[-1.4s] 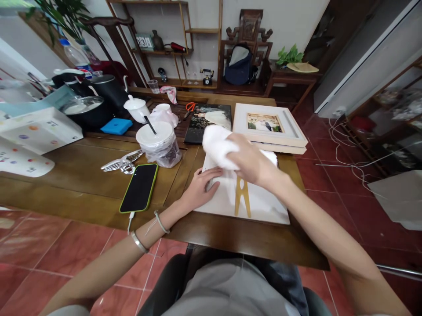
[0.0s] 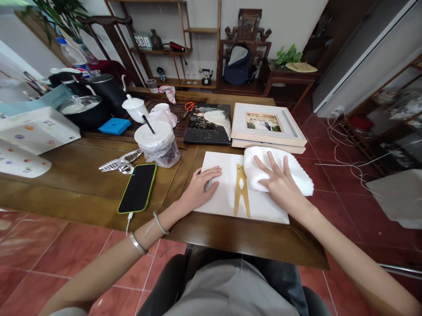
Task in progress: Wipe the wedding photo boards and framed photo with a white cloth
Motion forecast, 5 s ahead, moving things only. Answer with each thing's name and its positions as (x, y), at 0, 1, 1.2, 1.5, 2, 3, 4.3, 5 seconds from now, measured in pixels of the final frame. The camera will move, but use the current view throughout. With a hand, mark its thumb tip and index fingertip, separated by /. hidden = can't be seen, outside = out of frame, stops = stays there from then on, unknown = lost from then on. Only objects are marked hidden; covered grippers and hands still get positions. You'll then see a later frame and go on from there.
white fluffy cloth: (276, 171) (272, 170) (272, 173) (285, 215) (266, 169) (261, 168) (257, 198) (248, 178)
white wedding photo board with gold stand: (241, 187) (241, 187) (240, 186) (240, 187) (241, 187) (241, 187) (240, 165) (241, 185)
right hand: (271, 184)/(261, 189) (261, 184)/(251, 180) (258, 189)/(250, 186) (286, 243)/(270, 247) (252, 179)/(244, 177) (246, 173)/(240, 176) (238, 224)/(233, 223) (225, 197)/(220, 190)

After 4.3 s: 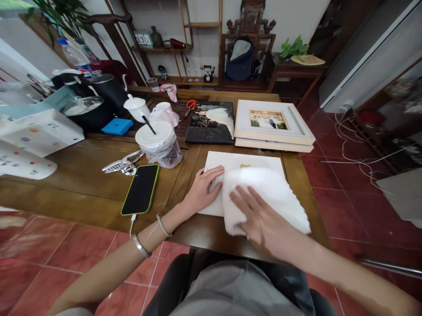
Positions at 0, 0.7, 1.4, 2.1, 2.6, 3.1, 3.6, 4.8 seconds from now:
white fluffy cloth: (262, 200) (252, 178) (277, 199) (287, 169) (273, 180) (272, 192) (352, 193) (290, 199)
white wedding photo board with gold stand: (244, 165) (246, 186) (245, 181) (247, 188) (236, 187) (234, 194) (294, 161) (215, 175)
left hand: (220, 183)/(227, 172) (215, 174)/(222, 168) (219, 181)/(224, 172) (218, 183)/(208, 169) (208, 166)/(210, 166) (179, 177)/(184, 158) (234, 209)/(230, 189) (194, 192)/(198, 180)
right hand: (242, 227)/(237, 225) (228, 199)/(223, 191) (272, 203)/(270, 202) (284, 178)/(269, 176) (255, 230)/(262, 212) (263, 226)/(259, 221) (320, 193)/(324, 185) (294, 262)/(298, 243)

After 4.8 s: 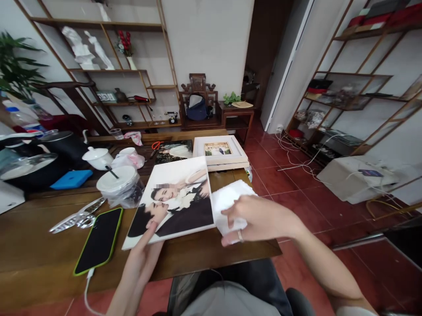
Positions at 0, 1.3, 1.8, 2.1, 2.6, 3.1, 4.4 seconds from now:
white fluffy cloth: (232, 202) (226, 212) stops
white wedding photo board with gold stand: (175, 199) (167, 214) (169, 209) (162, 201) (167, 182) (172, 166) (174, 160)
dark wedding photo board: (174, 152) hidden hidden (162, 148) (153, 146) (159, 110) (185, 129)
left hand: (156, 218)/(160, 207) (147, 241)/(154, 231) (152, 231)/(149, 222) (157, 225)/(150, 218) (172, 200)/(162, 199) (175, 179)/(168, 179) (165, 175)/(173, 175)

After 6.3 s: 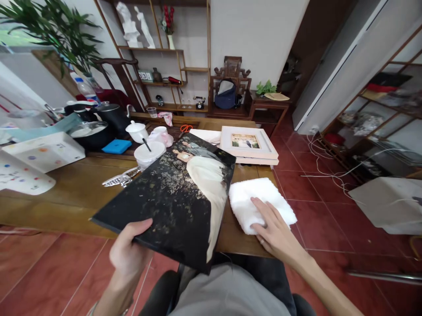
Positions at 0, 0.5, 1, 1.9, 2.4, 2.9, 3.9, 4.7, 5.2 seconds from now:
white fluffy cloth: (260, 204) (261, 198) (262, 193) (265, 189) (264, 176) (257, 177) (255, 187) (253, 216) (247, 185)
dark wedding photo board: (177, 198) (200, 201) (219, 204) (228, 192) stops

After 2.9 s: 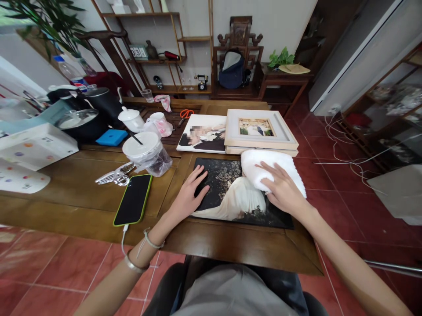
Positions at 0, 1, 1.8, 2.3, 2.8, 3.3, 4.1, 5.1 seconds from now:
white fluffy cloth: (272, 174) (270, 186) (267, 222) (259, 183) (254, 191) (254, 201) (247, 184) (249, 185)
right hand: (271, 192)/(258, 189) (274, 205)/(264, 206) (275, 256)/(257, 254) (263, 202)/(252, 201) (259, 213)/(246, 209) (252, 230)/(236, 224) (241, 201)/(230, 194) (238, 201)/(231, 191)

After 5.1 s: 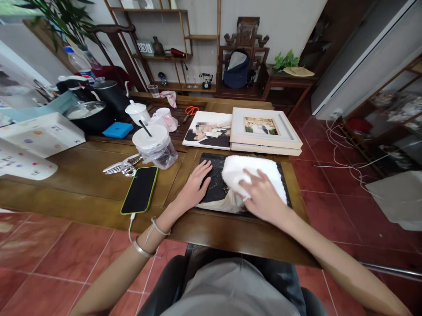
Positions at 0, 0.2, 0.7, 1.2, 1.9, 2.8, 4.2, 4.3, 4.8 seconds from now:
white fluffy cloth: (253, 180) (240, 205) (241, 162) (238, 209) (242, 186) (239, 175) (278, 179) (289, 182) (265, 166)
right hand: (242, 195)/(235, 186) (229, 240)/(217, 225) (228, 172)/(226, 168) (225, 246)/(215, 235) (221, 211)/(215, 199) (221, 189)/(215, 181) (270, 176)/(266, 180) (285, 192)/(280, 196) (262, 182)/(252, 178)

